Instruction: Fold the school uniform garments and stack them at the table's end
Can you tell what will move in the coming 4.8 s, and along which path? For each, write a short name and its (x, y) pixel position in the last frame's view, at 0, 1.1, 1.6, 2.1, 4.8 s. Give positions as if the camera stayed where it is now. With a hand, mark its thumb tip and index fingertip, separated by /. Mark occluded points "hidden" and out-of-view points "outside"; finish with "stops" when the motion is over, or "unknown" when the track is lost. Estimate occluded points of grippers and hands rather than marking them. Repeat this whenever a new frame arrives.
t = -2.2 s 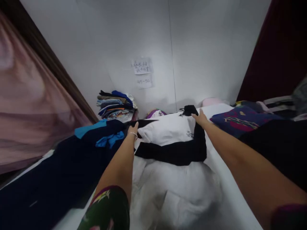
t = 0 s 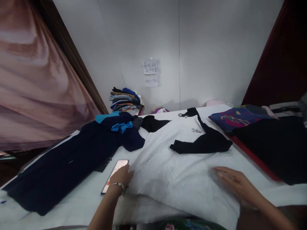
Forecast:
white hoodie with black sleeves: (178, 161) (179, 145) (176, 157) (176, 151) (180, 155)
left hand: (131, 168)/(129, 165) (157, 124)/(158, 123) (144, 151)/(141, 152) unknown
right hand: (219, 174)/(213, 169) (189, 115)/(188, 115) (197, 161)/(196, 168) (192, 98)/(189, 98) (200, 125)/(202, 122)

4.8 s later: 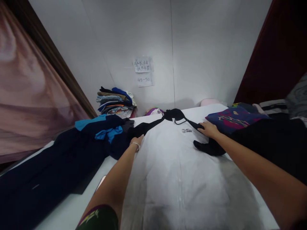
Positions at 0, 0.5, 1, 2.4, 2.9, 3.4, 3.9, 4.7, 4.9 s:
white hoodie with black sleeves: (177, 163) (173, 155) (174, 156) (176, 166) (177, 165) (182, 167) (169, 164) (167, 165) (170, 166)
right hand: (198, 128)/(199, 125) (199, 119)/(200, 120) (200, 131)/(199, 127) (210, 155)/(205, 154) (241, 185)/(238, 172) (224, 183)/(215, 166) (186, 192)/(178, 181) (188, 203)/(181, 184) (187, 203)/(178, 184)

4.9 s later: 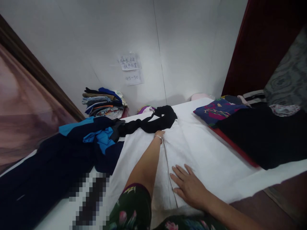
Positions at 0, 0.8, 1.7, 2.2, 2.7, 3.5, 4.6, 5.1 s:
white hoodie with black sleeves: (160, 160) (160, 153) (161, 151) (161, 155) (155, 154) (152, 154) (153, 157) (155, 156)
right hand: (176, 190)/(168, 175) (177, 118)/(177, 115) (172, 116)/(171, 111) (168, 133)/(168, 127) (173, 153)/(171, 146) (180, 196)/(175, 179) (169, 141)/(171, 135) (170, 142)/(171, 137)

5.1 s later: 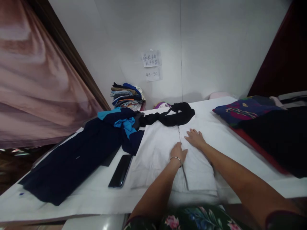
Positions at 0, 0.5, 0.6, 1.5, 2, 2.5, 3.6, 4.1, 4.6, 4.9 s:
left hand: (186, 150)/(182, 144) (183, 152)/(181, 149) (182, 153)/(181, 150) (210, 179)/(206, 175) (215, 199)/(210, 184) (213, 195)/(211, 187) unknown
right hand: (186, 136)/(187, 132) (185, 145)/(185, 140) (184, 146)/(184, 140) (211, 153)/(207, 146) (196, 133)/(199, 128) (194, 137)/(192, 129) (184, 147)/(185, 140) (184, 146)/(185, 139) (186, 148)/(182, 139) (185, 149)/(182, 139)

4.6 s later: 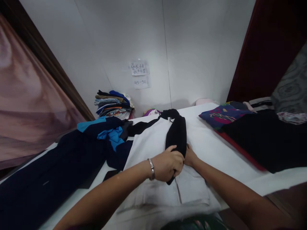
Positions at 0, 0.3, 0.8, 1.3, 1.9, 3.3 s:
left hand: (176, 171)/(177, 179) (173, 177)/(175, 184) (194, 170)/(197, 168) (173, 130)/(171, 129) (168, 132)/(169, 135) (213, 195)/(193, 167)
right hand: (177, 156)/(173, 146) (176, 157)/(173, 147) (185, 130)/(184, 134) (182, 119)/(183, 119) (176, 122)/(177, 116) (199, 169)/(198, 168)

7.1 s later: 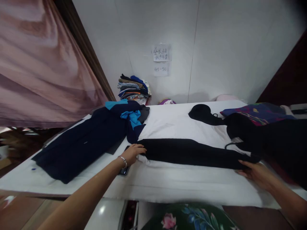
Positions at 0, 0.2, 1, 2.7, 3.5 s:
white hoodie with black sleeves: (189, 137) (188, 137) (181, 135) stops
left hand: (133, 158)/(146, 155) (132, 160)/(145, 155) (152, 152)/(152, 143) stops
right hand: (238, 164)/(240, 162) (236, 172)/(244, 182) (218, 154)/(215, 144) (299, 127)/(306, 119) (219, 157)/(216, 147)

